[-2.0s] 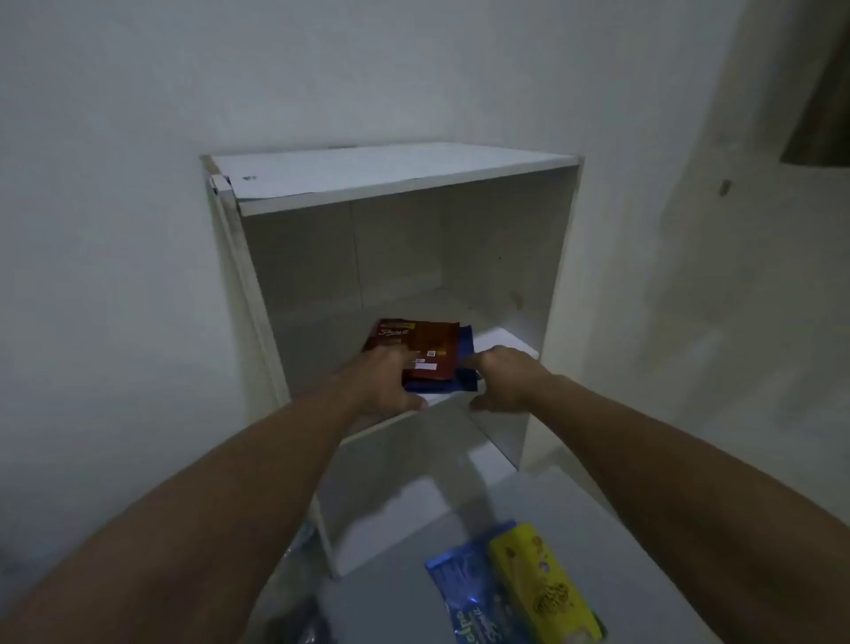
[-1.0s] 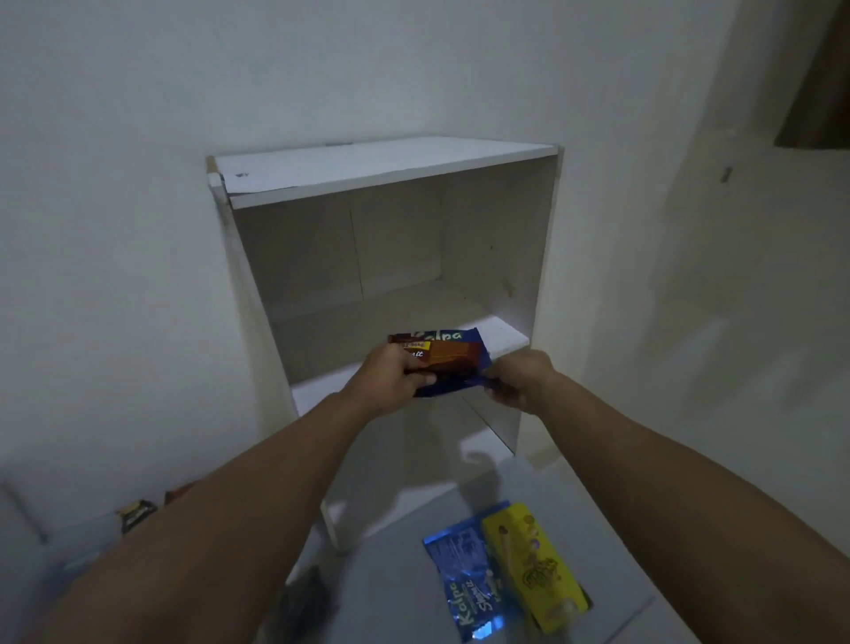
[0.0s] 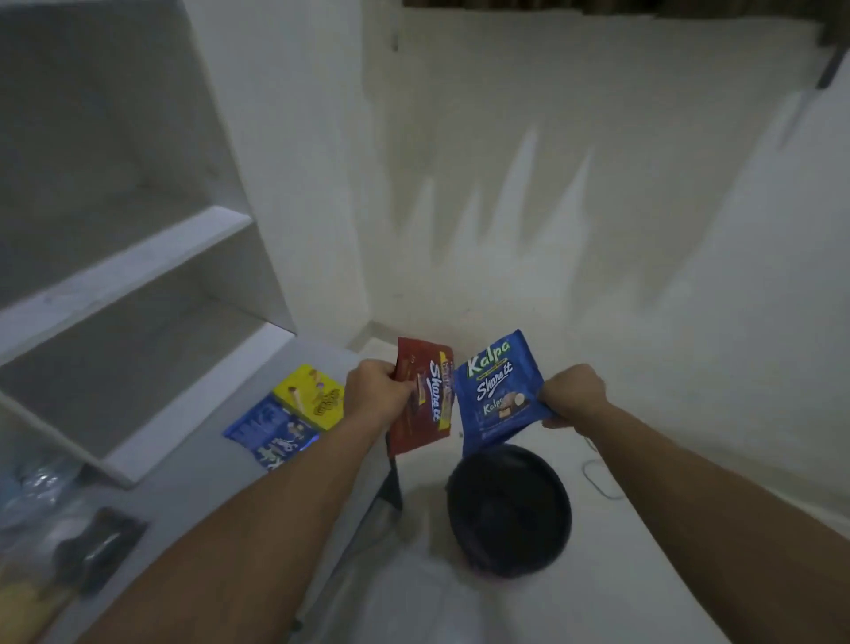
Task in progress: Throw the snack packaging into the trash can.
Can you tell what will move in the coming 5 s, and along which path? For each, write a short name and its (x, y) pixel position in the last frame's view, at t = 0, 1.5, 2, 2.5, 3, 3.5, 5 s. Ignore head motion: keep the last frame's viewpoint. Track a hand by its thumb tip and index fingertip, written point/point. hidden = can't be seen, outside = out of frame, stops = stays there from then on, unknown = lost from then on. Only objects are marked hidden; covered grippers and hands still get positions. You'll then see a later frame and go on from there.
red snack wrapper: (422, 394) (471, 511) (471, 511) hidden hidden hidden hidden
blue Kalpa snack wrapper: (499, 390) (490, 523) (490, 523) (490, 523) (490, 523) (490, 523) hidden
blue Kalpa snack wrapper: (274, 433) (274, 433) (274, 433) (277, 429) (292, 423) (432, 430) (502, 512)
yellow snack box: (315, 397) (315, 397) (315, 397) (309, 395) (332, 389) (479, 402) (518, 513)
left hand: (418, 385)/(409, 389) (468, 397)/(453, 392) (329, 393)/(318, 396) (262, 429)/(241, 424) (262, 419)/(261, 418) (401, 428)/(404, 424) (456, 447)/(420, 435)
right hand: (545, 397)/(548, 390) (510, 395)/(514, 400) (380, 391)/(391, 393) (309, 424)/(338, 382) (331, 420)/(357, 381) (477, 433)/(502, 406) (476, 435)/(488, 406)

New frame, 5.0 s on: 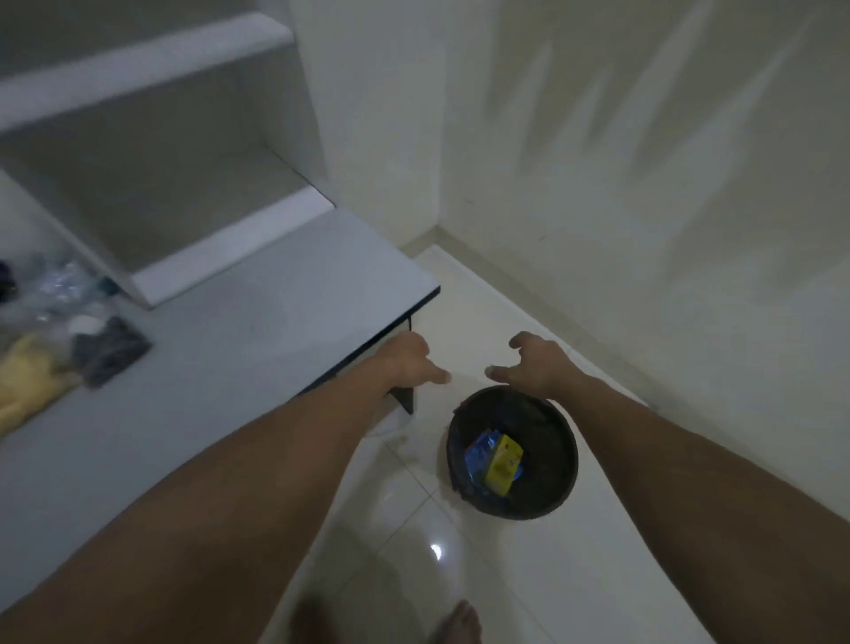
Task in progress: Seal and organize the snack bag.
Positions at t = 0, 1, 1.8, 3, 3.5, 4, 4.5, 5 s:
left hand: (456, 373)/(425, 349) outside outside outside outside outside outside outside
right hand: (485, 369)/(514, 344) outside outside outside outside outside outside outside

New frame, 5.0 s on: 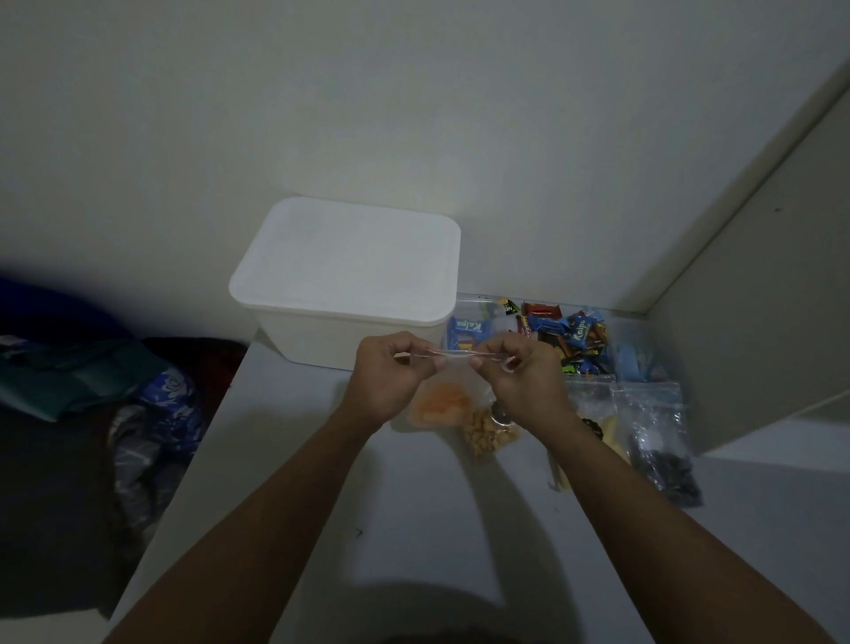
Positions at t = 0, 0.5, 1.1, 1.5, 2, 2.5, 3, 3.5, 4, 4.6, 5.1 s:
zip bag of orange snacks: (444, 396) (441, 395) (440, 403) (440, 394) (441, 385) (448, 370) (455, 378) (452, 383) (461, 398) (439, 388) (434, 374)
left hand: (439, 360)/(438, 355) (440, 357)/(440, 353) (448, 357)/(453, 354) (444, 359)/(443, 354) (430, 347)/(426, 341) (437, 327)/(435, 352) (448, 340)/(451, 345) (457, 357)/(462, 356) (426, 361)/(428, 331) (406, 385)/(413, 373) (404, 383)/(405, 374)
right hand: (473, 358)/(472, 356) (468, 356)/(468, 355) (468, 359)/(468, 363) (471, 363)/(469, 360) (480, 362)/(477, 347) (477, 349)/(476, 335) (478, 358)/(477, 342) (480, 359)/(476, 372) (473, 362)/(468, 374) (464, 368)/(457, 361) (457, 369)/(456, 363)

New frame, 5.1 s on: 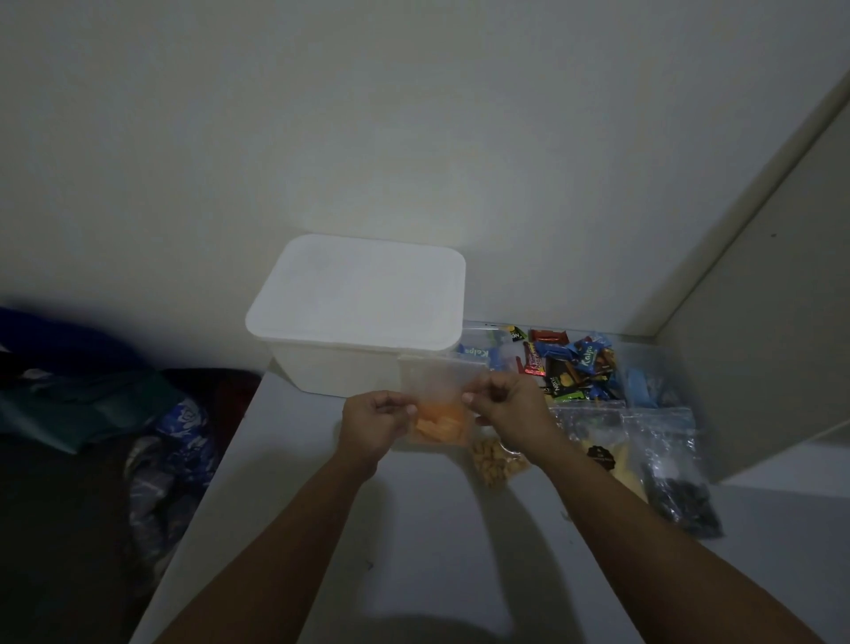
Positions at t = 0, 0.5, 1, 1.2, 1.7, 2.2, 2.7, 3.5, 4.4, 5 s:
zip bag of orange snacks: (441, 404) (432, 402) (429, 419) (430, 409) (433, 395) (452, 435) stops
zip bag of round brown snacks: (499, 458) (499, 458) (499, 458) (499, 458) (505, 441) (520, 441) (481, 464) (524, 437) (531, 415) (538, 407)
left hand: (413, 412)/(414, 403) (403, 402)/(404, 393) (402, 401)/(406, 423) (400, 399)/(405, 423) (462, 431)/(456, 438) (501, 443)/(495, 447) (466, 429)/(466, 437) (462, 411)/(471, 387) (464, 358)/(460, 357) (485, 356)/(483, 356)
right hand: (465, 397)/(463, 392) (467, 385)/(456, 386) (460, 393)/(453, 401) (464, 389)/(456, 392) (534, 411)/(540, 425) (542, 433)/(537, 432) (490, 451)/(484, 444) (509, 387)/(502, 381) (525, 376)/(527, 365) (536, 365)/(540, 362)

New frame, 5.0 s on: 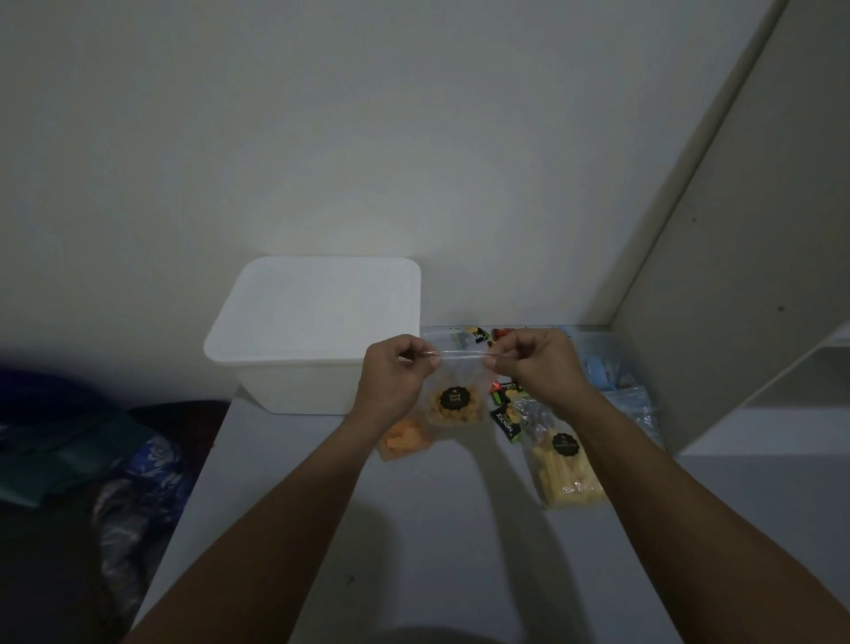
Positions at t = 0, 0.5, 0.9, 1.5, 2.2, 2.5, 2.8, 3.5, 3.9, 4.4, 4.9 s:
left hand: (438, 357)/(435, 357) (442, 350)/(442, 348) (446, 349)/(446, 350) (455, 354)/(453, 351) (442, 353)/(445, 351) (451, 354)/(449, 351) (443, 352)/(439, 348) (449, 348)/(451, 357) (448, 351)/(449, 360) (451, 364)/(452, 366) (432, 379)/(438, 367)
right hand: (486, 361)/(489, 357) (485, 350)/(485, 351) (479, 352)/(481, 354) (474, 354)/(475, 356) (472, 360)/(472, 362) (473, 360)/(475, 353) (489, 358)/(492, 352) (480, 362)/(485, 352) (476, 368)/(480, 356) (477, 361)/(475, 371) (475, 357)/(474, 371)

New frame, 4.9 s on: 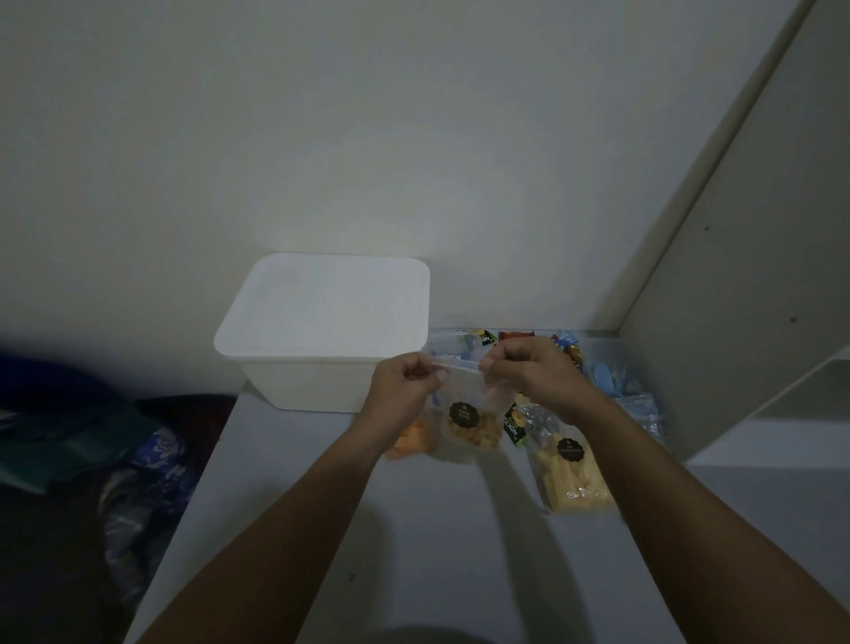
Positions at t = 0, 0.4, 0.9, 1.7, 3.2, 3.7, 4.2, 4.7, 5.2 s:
zip bag of round brown snacks: (469, 409) (455, 396) (427, 432) (430, 410) (416, 439) (423, 441) stops
zip bag of yellow sticks: (571, 463) (571, 463) (571, 463) (571, 463) (571, 463) (603, 447) (592, 446) (589, 397) (541, 410)
left hand: (440, 380)/(446, 368) (426, 380)/(426, 374) (403, 409)/(400, 401) (392, 459)/(399, 449) (424, 439)/(413, 463) (539, 446)/(533, 445) (531, 459)/(503, 430) (490, 418)/(498, 392) (461, 369)/(457, 360)
right hand: (484, 359)/(482, 373) (477, 376)/(468, 370) (447, 402)/(440, 405) (458, 382)/(449, 387) (488, 412)/(488, 401) (583, 447)/(598, 436) (563, 441)/(573, 440) (558, 405)/(541, 411) (543, 368)/(539, 360)

